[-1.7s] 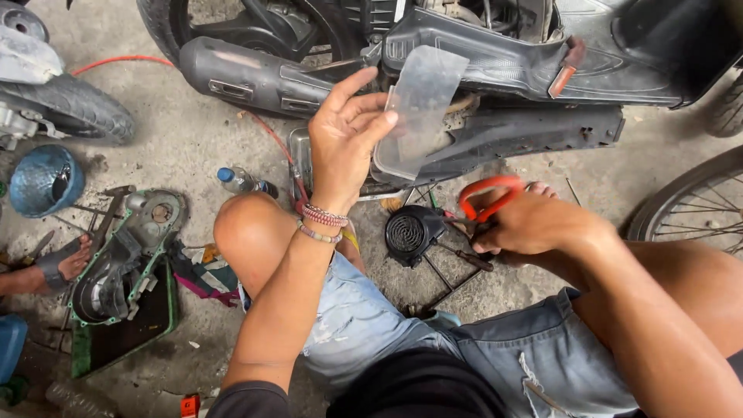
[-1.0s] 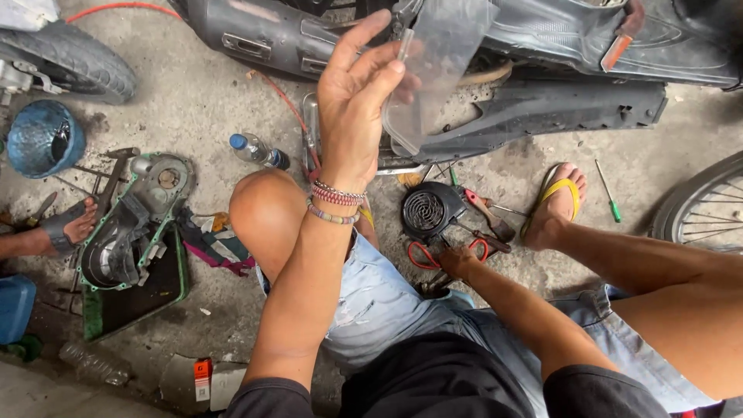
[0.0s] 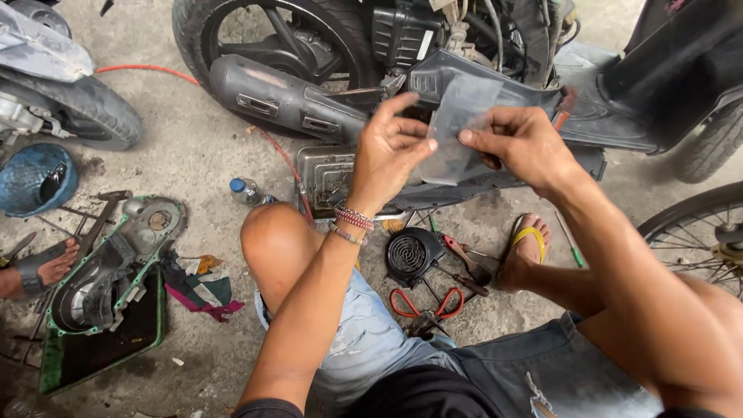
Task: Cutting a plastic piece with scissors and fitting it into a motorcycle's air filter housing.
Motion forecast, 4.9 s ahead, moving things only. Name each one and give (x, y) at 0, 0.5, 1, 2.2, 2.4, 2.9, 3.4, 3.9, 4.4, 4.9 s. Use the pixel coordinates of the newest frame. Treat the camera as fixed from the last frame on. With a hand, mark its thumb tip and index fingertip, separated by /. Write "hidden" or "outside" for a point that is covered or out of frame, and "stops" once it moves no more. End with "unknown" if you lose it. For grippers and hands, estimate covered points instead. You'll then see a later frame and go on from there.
translucent plastic piece: (460, 130) (506, 147) (517, 173) (516, 117) (506, 118) (512, 119) (502, 120) (493, 109) (498, 113) (514, 114)
black round fan cover with grille: (410, 254) (410, 254) (429, 233) (472, 120) (465, 119) (476, 121) (466, 122) (456, 111) (466, 111) (485, 111)
left hand: (434, 147)/(414, 95) (434, 192)/(413, 153) (430, 263)/(418, 212) (460, 122)/(439, 90) (457, 123)/(429, 92) (475, 130)/(442, 93) (481, 142)/(437, 99) (475, 141)/(421, 93) (475, 144)/(433, 84) (483, 145)/(449, 83)
right hand: (461, 137)/(472, 146) (516, 157)/(527, 149) (547, 180)/(539, 165) (533, 121)/(541, 96) (519, 128)/(533, 100) (520, 127)/(542, 99) (507, 131)/(529, 107) (480, 151)/(481, 155) (481, 161)/(486, 158) (485, 160)/(497, 157)

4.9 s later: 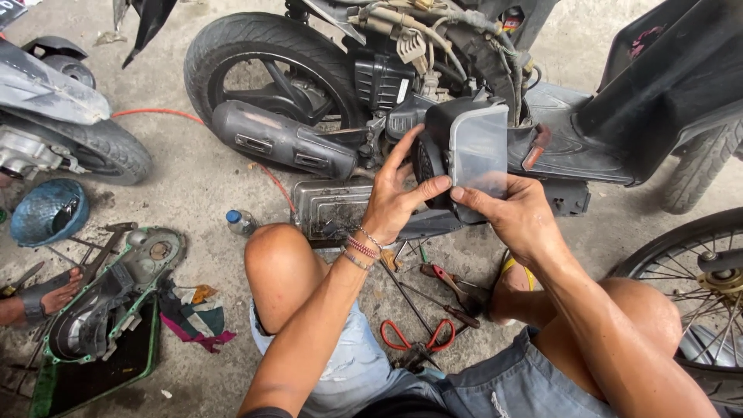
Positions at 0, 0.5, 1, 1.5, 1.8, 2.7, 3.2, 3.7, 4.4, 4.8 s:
translucent plastic piece: (479, 154) (475, 164) (498, 195) (505, 189) (507, 188) (492, 211) (483, 202) (483, 204) (490, 227) (481, 232)
black round fan cover with grille: (441, 154) (441, 156) (457, 166) (459, 158) (459, 156) (454, 169) (452, 174) (449, 172) (444, 184) (443, 183)
left hand: (452, 182)/(422, 126) (456, 183)/(420, 129) (474, 216)/(441, 139) (474, 213)/(437, 139) (474, 216)/(431, 142) (478, 222)/(440, 139) (468, 207)/(439, 133) (471, 216)/(435, 135) (454, 238)/(451, 155) (454, 232)/(447, 156)
right hand: (456, 195)/(467, 192) (449, 205)/(462, 203) (490, 189)/(500, 150) (504, 199)/(532, 127) (500, 210)/(540, 157) (494, 189)/(504, 171) (509, 162)/(508, 150) (508, 163)/(508, 148) (482, 233)/(481, 209) (478, 218)/(483, 207)

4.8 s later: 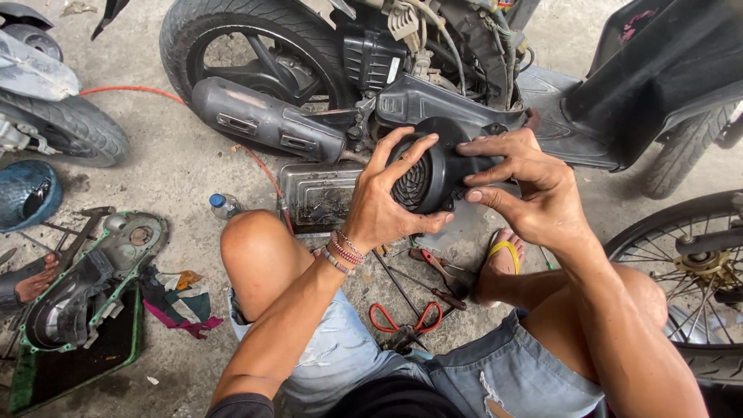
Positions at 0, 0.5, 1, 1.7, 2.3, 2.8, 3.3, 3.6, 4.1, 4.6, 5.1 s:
translucent plastic piece: (470, 218) (474, 219) (474, 202) (464, 214) (436, 185) (441, 185) (450, 191) (450, 199) (453, 193) (438, 150) (424, 135)
black round fan cover with grille: (432, 168) (442, 169) (438, 160) (451, 178) (441, 217) (444, 228) (449, 237) (447, 234) (451, 229) (414, 147) (403, 121)
left hand: (443, 219)/(436, 140) (464, 215)/(449, 136) (459, 201)/(444, 136) (456, 198)/(453, 151) (420, 162)/(434, 173) (420, 164)/(433, 186) (435, 173)/(446, 196) (435, 172)/(444, 189) (438, 169)/(450, 182) (416, 147)/(394, 112) (412, 148)/(366, 100)
right hand: (467, 204)/(473, 192) (474, 183)/(477, 161) (476, 157)/(491, 137) (485, 156)/(487, 144) (488, 192)/(504, 120) (490, 171)/(492, 154) (492, 180)/(488, 169) (495, 188)/(479, 166) (500, 181)/(473, 141) (460, 196)/(457, 190) (441, 185)/(464, 202)

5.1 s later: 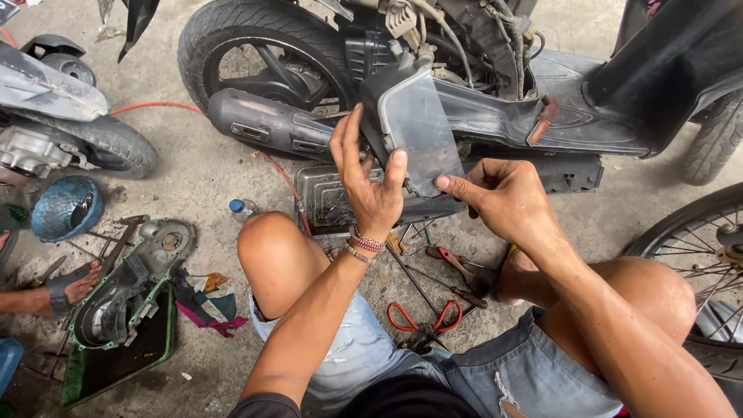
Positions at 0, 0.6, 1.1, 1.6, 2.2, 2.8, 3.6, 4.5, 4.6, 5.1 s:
translucent plastic piece: (420, 135) (424, 147) (432, 157) (435, 219) (441, 217) (452, 207) (429, 170) (435, 179) stops
black round fan cover with grille: (397, 122) (412, 137) (434, 134) (432, 156) (433, 158) (432, 141) (421, 154) (430, 172) stops
left hand: (407, 148)/(360, 104) (432, 172)/(344, 109) (393, 164)/(370, 99) (397, 253)/(368, 126) (398, 244)/(382, 168) (413, 236)/(380, 168) (376, 199)/(361, 144) (382, 192)/(377, 150) stops
right hand: (441, 183)/(466, 199) (460, 170)/(479, 165) (467, 169)/(491, 166) (491, 211)/(506, 203) (493, 209)/(509, 193) (456, 213)/(497, 167) (522, 158)/(519, 125) (504, 165)/(508, 151) (504, 163)/(507, 150) (507, 155)/(509, 142)

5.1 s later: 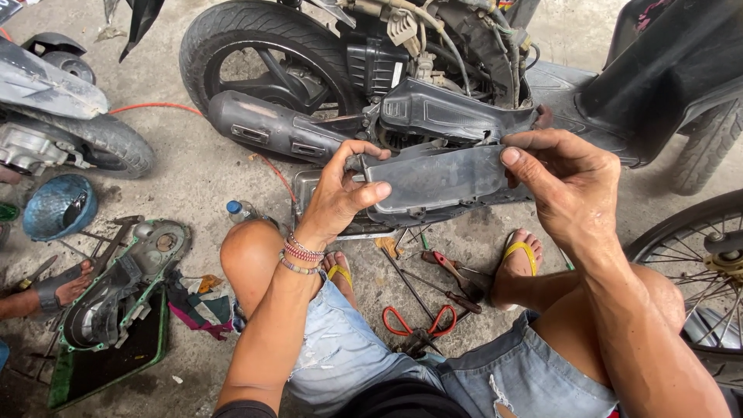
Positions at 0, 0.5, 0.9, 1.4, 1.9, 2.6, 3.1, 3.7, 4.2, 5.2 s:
translucent plastic piece: (439, 179) (435, 181) (437, 180) (438, 176) (434, 160) (441, 148) (444, 161) (451, 173) (476, 193) (484, 176)
black round fan cover with grille: (432, 175) (431, 176) (431, 177) (431, 172) (422, 153) (427, 158) (429, 157) (429, 162) (429, 162) (411, 287)
left hand: (383, 192)/(380, 154) (383, 195)/(380, 154) (387, 194)/(382, 155) (384, 190)/(375, 150) (395, 180)/(368, 145) (389, 180)/(380, 157) (391, 184)/(373, 151) (389, 181)/(369, 168) (401, 221)/(373, 183) (420, 295)/(417, 286)
right hand: (508, 158)/(510, 145) (503, 158)/(507, 142) (506, 152)/(507, 139) (504, 158)/(505, 145) (477, 177)/(499, 128) (511, 168)/(524, 103) (484, 170)/(499, 116) (491, 160)/(489, 151) (487, 208)/(496, 186) (487, 178)/(489, 175)

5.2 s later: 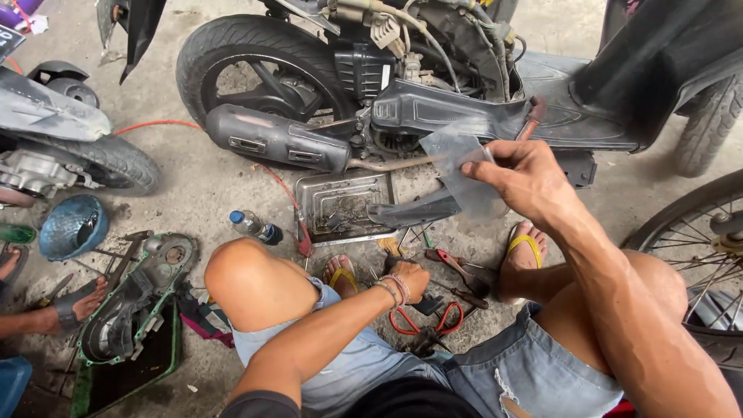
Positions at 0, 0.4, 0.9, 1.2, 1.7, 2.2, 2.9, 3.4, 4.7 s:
red-handled scissors: (427, 332) (427, 332) (427, 332) (427, 332) (432, 337) (440, 322) (406, 160) (459, 150) (445, 183)
translucent plastic piece: (463, 172) (466, 173) (473, 161) (417, 173) (382, 171) (355, 170) (357, 164) (389, 164) (406, 189)
black round fan cover with grille: (409, 286) (382, 284) stops
left hand: (419, 293)/(416, 285) (410, 301)/(408, 303) (450, 228)/(457, 181) (426, 164)/(424, 157) (389, 151)/(382, 135) (364, 151)/(357, 130) (369, 142)/(368, 135) (408, 134)/(400, 119) (425, 163)/(412, 138)
right hand: (466, 174)/(467, 171) (467, 183)/(470, 179) (472, 178)/(487, 162) (434, 229)/(441, 198) (438, 296)/(437, 294) (472, 303)/(467, 306) (443, 227)/(434, 206) (457, 199)/(495, 124) (415, 224)/(453, 168)

